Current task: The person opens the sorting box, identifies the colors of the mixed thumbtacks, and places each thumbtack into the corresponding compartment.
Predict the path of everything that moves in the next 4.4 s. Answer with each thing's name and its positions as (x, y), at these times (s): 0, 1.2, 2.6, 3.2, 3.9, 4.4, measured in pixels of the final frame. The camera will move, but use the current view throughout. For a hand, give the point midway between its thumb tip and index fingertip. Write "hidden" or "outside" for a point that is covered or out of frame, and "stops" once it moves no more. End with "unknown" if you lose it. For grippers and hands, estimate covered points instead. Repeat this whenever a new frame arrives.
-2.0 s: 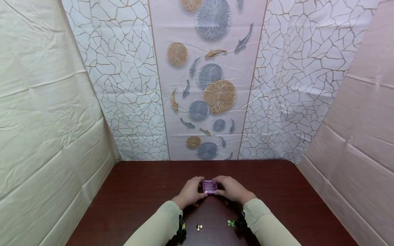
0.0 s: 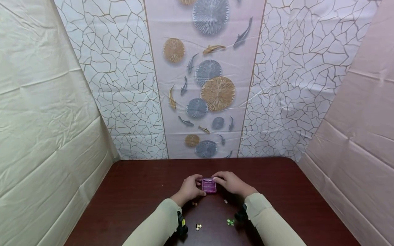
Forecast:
small pale pink thumbtack: (225, 201) (225, 201) (225, 201) (225, 201) (225, 199) (220, 184)
left hand: (208, 184) (209, 185) (193, 174) stops
right hand: (216, 177) (217, 171) (235, 181) (230, 199) (229, 196) (224, 183)

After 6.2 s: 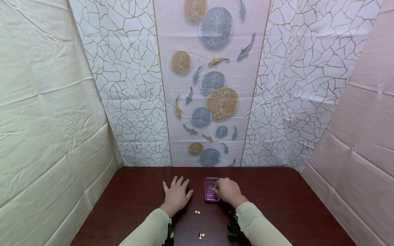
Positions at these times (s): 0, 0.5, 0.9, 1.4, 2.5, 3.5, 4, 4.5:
small pale pink thumbtack: (230, 212) (230, 212) (230, 212) (230, 212) (230, 212) (225, 200) (223, 197) (219, 192)
right hand: (218, 190) (221, 189) (226, 190) (232, 197) (234, 211) (229, 198) (227, 195) (223, 190)

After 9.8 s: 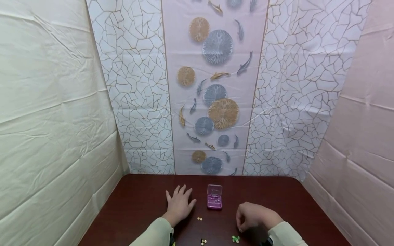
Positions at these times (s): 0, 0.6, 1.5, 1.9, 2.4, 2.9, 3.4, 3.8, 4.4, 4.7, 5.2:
green thumbtack: (238, 237) (238, 237) (238, 237) (236, 233) (230, 217) (224, 206) (220, 202) stops
right hand: (244, 228) (244, 234) (243, 235) (242, 229) (236, 215) (229, 205) (224, 201) (223, 200) (222, 202) (223, 202) (220, 203)

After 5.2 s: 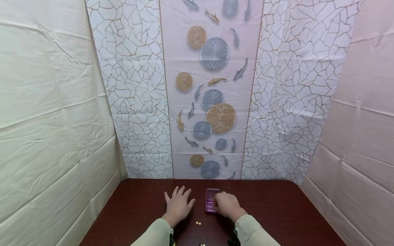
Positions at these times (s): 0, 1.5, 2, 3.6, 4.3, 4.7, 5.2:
green thumbtack: (234, 243) (234, 243) (234, 243) (232, 243) (234, 238) (233, 226) (227, 213)
right hand: (218, 207) (239, 225) (243, 241) (238, 241) (239, 236) (238, 223) (230, 210)

